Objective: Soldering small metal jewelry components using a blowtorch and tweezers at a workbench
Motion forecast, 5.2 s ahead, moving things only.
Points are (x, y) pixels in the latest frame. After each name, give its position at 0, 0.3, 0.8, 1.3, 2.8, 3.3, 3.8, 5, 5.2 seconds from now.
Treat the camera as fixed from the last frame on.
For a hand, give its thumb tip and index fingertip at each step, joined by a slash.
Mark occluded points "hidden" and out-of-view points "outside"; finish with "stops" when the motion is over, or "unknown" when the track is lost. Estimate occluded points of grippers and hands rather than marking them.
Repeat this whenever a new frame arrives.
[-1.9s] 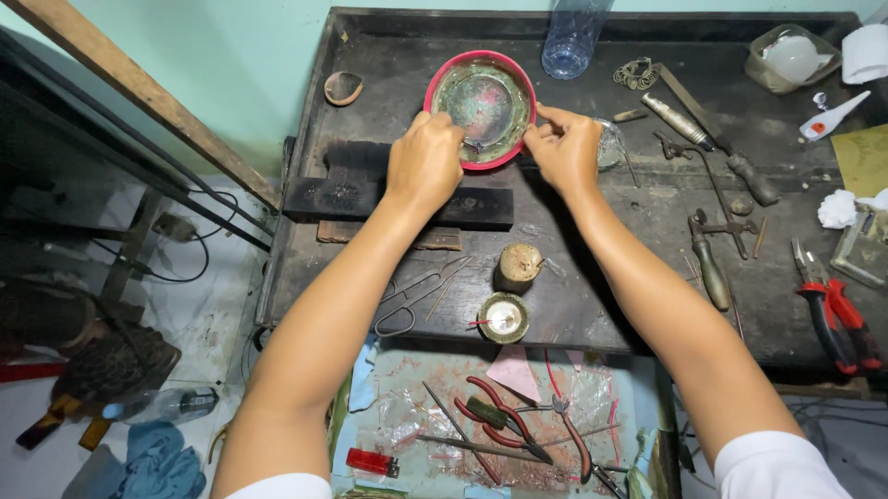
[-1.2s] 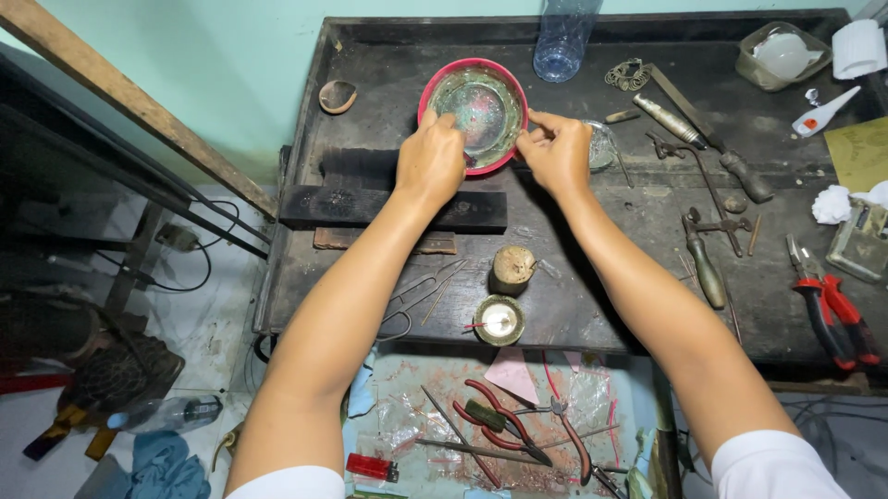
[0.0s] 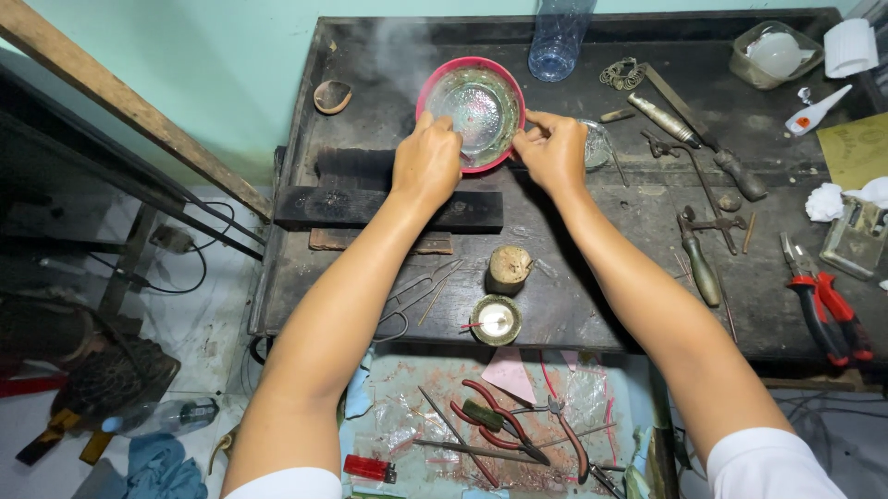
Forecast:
red plastic bowl: (470, 114) (471, 113) (471, 112) (478, 114) (414, 94) stops
metal tweezers: hidden hidden hidden hidden (364, 20) (417, 137) (466, 245) (443, 304) (447, 303)
small dark reddish jewelry piece: hidden hidden hidden hidden outside (454, 115) (510, 235) (518, 323) (498, 331)
left hand: (449, 169)/(448, 157) (450, 167)/(448, 154) (452, 165)/(447, 146) (432, 110)/(445, 104) (354, 31)/(366, 24) (368, 80)/(373, 87) (450, 242)/(457, 237) (438, 301)/(435, 288) (435, 302)/(434, 290)
right hand: (520, 132)/(524, 113) (520, 132)/(524, 113) (521, 132)/(525, 113) (520, 132)/(515, 123) (464, 109)/(466, 83) (503, 115)/(502, 85) (514, 241)/(519, 205) (516, 334)/(524, 310) (497, 340)/(505, 313)

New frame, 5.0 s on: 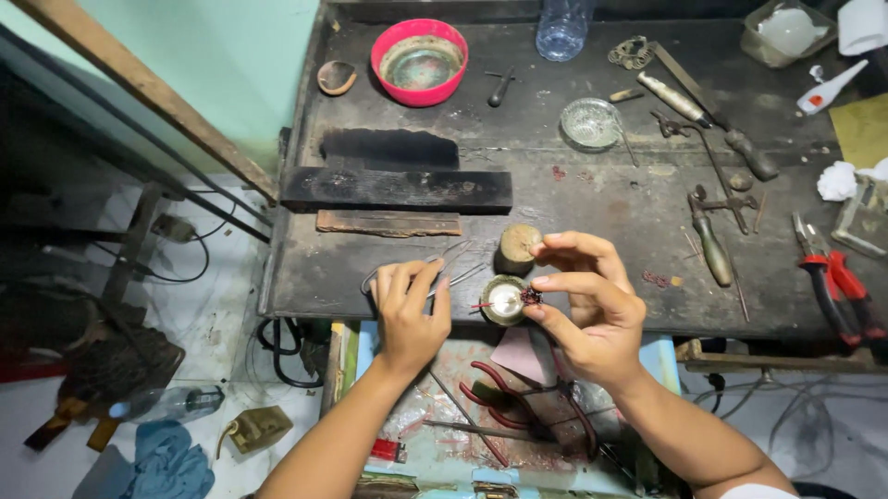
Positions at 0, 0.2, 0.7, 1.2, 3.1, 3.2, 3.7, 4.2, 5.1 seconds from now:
small dark reddish jewelry piece: (530, 295) (511, 303) (556, 310) (570, 285) hidden hidden (539, 304) (538, 308) (527, 307)
small round cup with white paste: (505, 299) (505, 299) (505, 299) (504, 300) (475, 287) stops
left hand: (445, 279)/(443, 266) (443, 280)/(442, 268) (502, 325)/(491, 308) (518, 321)/(496, 279) (545, 358)/(547, 349) (551, 358)/(554, 348) (524, 302)/(527, 298) (521, 306)/(522, 303) (513, 308)/(515, 309)
right hand: (528, 306)/(536, 283) (509, 312)/(518, 285) (554, 320)/(564, 295) (573, 295)/(579, 273) unknown

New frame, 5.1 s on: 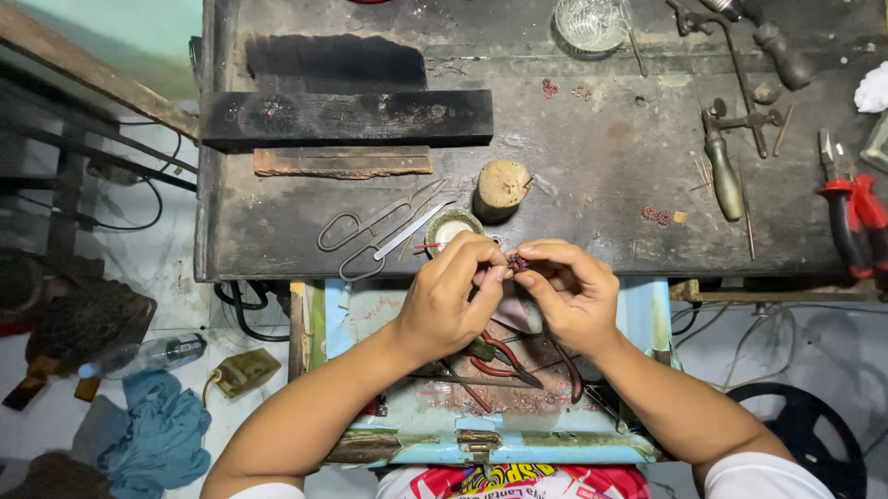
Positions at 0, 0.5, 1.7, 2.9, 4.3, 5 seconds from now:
right hand: (519, 272)/(525, 255) (513, 272)/(526, 262) (515, 263)/(515, 256) (513, 273)/(513, 274) stops

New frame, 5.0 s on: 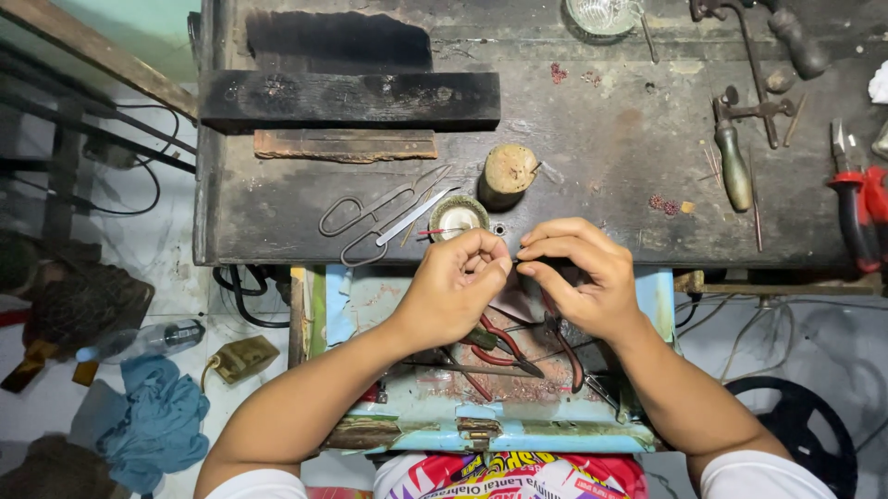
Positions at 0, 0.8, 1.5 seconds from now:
left hand: (508, 265)/(513, 264) (502, 254)/(504, 248) (511, 273)/(508, 266)
right hand: (519, 260)/(522, 257) (535, 245)/(536, 228) (532, 269)/(541, 254)

